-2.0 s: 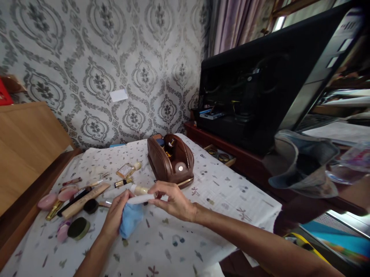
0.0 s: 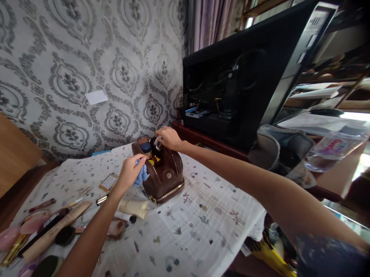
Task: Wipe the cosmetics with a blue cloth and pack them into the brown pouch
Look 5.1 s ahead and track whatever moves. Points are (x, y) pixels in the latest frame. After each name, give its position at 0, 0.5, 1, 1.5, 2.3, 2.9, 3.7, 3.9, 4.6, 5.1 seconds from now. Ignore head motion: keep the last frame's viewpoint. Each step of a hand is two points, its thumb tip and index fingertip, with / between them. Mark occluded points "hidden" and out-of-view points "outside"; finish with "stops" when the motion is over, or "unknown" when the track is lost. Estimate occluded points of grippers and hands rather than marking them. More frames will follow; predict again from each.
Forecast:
blue cloth: (142, 175) (142, 175) (142, 177) (119, 216) (40, 228) (40, 208) (54, 197) (37, 223) (26, 249) (23, 250)
small beige nozzle tube: (73, 202) (73, 202) (73, 202) (73, 202) (73, 202) (73, 202) (69, 190) (53, 205) (44, 223) (44, 223)
left hand: (147, 157)/(150, 160) (146, 157)/(150, 160) (144, 160)/(146, 155) (117, 197)/(120, 191) (43, 231)/(50, 219) (43, 212)/(49, 205) (62, 196)/(64, 193) (44, 206)/(46, 208) (25, 225)/(43, 219) (24, 227)/(40, 219)
right hand: (159, 138)/(157, 138) (156, 139)/(155, 139) (151, 139)/(152, 141) (123, 210)/(116, 210) (110, 231)/(107, 236) (110, 231)/(108, 234) (109, 231)/(107, 235) (106, 231)/(104, 234) (82, 196)/(79, 196) (75, 189)/(78, 188)

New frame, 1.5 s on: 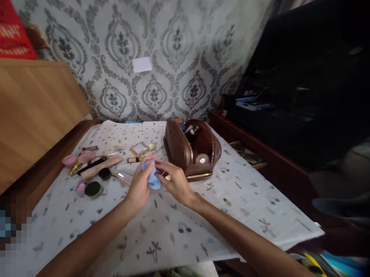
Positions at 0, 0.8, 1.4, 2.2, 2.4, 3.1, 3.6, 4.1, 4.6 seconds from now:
blue cloth: (152, 176) (91, 163) (90, 149) (99, 145) (89, 159) (83, 172) (82, 172) (103, 199) (103, 199)
small beige nozzle tube: (110, 155) (110, 155) (110, 155) (108, 144) (98, 151) (92, 161) (93, 161) (121, 187) (115, 187)
shiny metallic cap: (120, 149) (120, 149) (120, 149) (120, 149) (120, 149) (120, 147) (120, 144) (131, 158) (133, 166)
left hand: (154, 160)/(154, 157) (92, 165)/(96, 160) (92, 153)/(95, 150) (104, 146)/(106, 144) (94, 149)/(95, 151) (84, 157)/(93, 157) (84, 157)/(92, 156) (115, 189)/(124, 182) (111, 183)/(116, 181)
right hand: (155, 173)/(149, 171) (139, 185)/(136, 187) (139, 184)/(136, 186) (139, 184)/(136, 186) (137, 183)/(134, 185) (117, 152)/(115, 151) (113, 144)/(115, 145) (131, 158)/(135, 155) (127, 174)/(132, 168)

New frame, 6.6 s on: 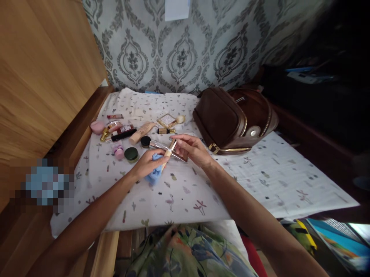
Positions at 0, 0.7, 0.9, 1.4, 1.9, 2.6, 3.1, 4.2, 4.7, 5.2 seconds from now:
blue cloth: (154, 170) (155, 172) (154, 171) (155, 171) (155, 171) (156, 172) (158, 173) (174, 182) (214, 162) (229, 164)
small beige nozzle tube: (166, 158) (167, 159) (166, 159) (167, 159) (167, 159) (167, 160) (169, 160) (193, 170) (233, 191) (259, 171)
shiny metallic cap: (173, 145) (174, 148) (174, 147) (173, 147) (173, 147) (174, 148) (175, 148) (189, 143) (218, 167) (287, 156)
left hand: (172, 156)/(168, 161) (173, 159)/(169, 162) (172, 158)/(168, 161) (171, 158)/(168, 161) (171, 159)/(169, 161) (173, 159)/(169, 163) (173, 159)/(172, 160) (191, 169)/(180, 165) (230, 150)/(215, 150) (239, 142)/(221, 147)
right hand: (178, 140)/(173, 140) (175, 143)/(176, 146) (183, 134)/(173, 140) (181, 135)/(172, 140) (177, 139)/(172, 141) (175, 142)/(179, 146) (175, 143)/(172, 147) (212, 156)/(192, 157) (219, 184)/(216, 178) (305, 169)/(269, 170)

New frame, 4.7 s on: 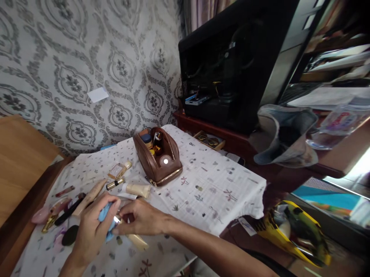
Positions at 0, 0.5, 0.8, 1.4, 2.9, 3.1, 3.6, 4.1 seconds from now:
blue cloth: (108, 219) (131, 210) (149, 214) (152, 196) (153, 198) stops
small beige nozzle tube: (135, 239) (147, 208) (165, 206) (181, 172) hidden hidden hidden hidden
shiny metallic cap: (118, 220) (153, 189) (177, 188) (195, 166) hidden hidden hidden hidden
left hand: (118, 202)/(119, 202) (127, 189)/(131, 193) (153, 195)/(153, 201) (153, 179)/(153, 189) (156, 187)/(157, 196) (157, 187)/(158, 197) (158, 189)/(158, 197) (157, 191)/(158, 198)
right hand: (105, 245)/(123, 231) (143, 205)/(151, 204) (169, 198)/(172, 200) (196, 165)/(191, 163) (147, 142)/(141, 141) stops

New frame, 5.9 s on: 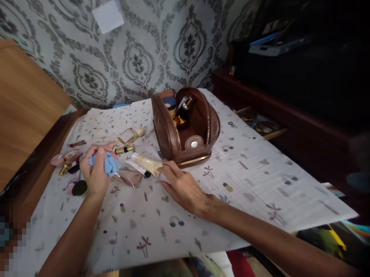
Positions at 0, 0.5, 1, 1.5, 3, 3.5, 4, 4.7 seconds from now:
blue cloth: (108, 163) (123, 179) (122, 182) (119, 172) hidden (95, 167) (123, 169) (111, 170)
metallic rose-gold tube: (127, 178) (127, 178) (127, 178) (127, 178) (116, 182) (119, 178) (134, 153) (124, 161)
left hand: (103, 147)/(110, 153) (129, 172)/(133, 173) (128, 175)/(134, 176) (120, 166)/(123, 167) unknown
right hand: (162, 180)/(157, 171) (152, 174)/(149, 161) (138, 183)/(136, 175) (128, 183)/(130, 178) (116, 196)/(129, 186) (119, 194)/(130, 185) (125, 176)/(136, 172) (120, 190)/(125, 183)

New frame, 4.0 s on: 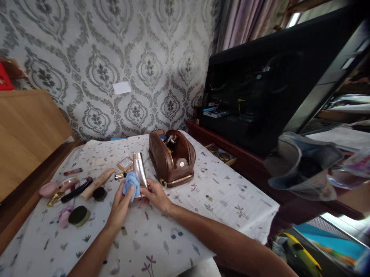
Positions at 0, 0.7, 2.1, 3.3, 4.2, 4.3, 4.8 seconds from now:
blue cloth: (131, 185) (122, 186) (124, 185) (156, 150) (159, 151) stops
metallic rose-gold tube: (140, 172) (132, 179) (134, 171) (188, 143) (176, 142) (172, 145) (169, 147)
left hand: (134, 186)/(132, 181) (130, 184)/(127, 181) (133, 191)/(129, 180) (163, 149)/(159, 143) (163, 154)/(162, 146) stops
right hand: (136, 189)/(141, 189) (130, 202)/(131, 200) (136, 186)/(140, 192) (206, 139)/(204, 149) (182, 137)/(182, 143) (178, 139)/(176, 144) (174, 141)/(170, 142)

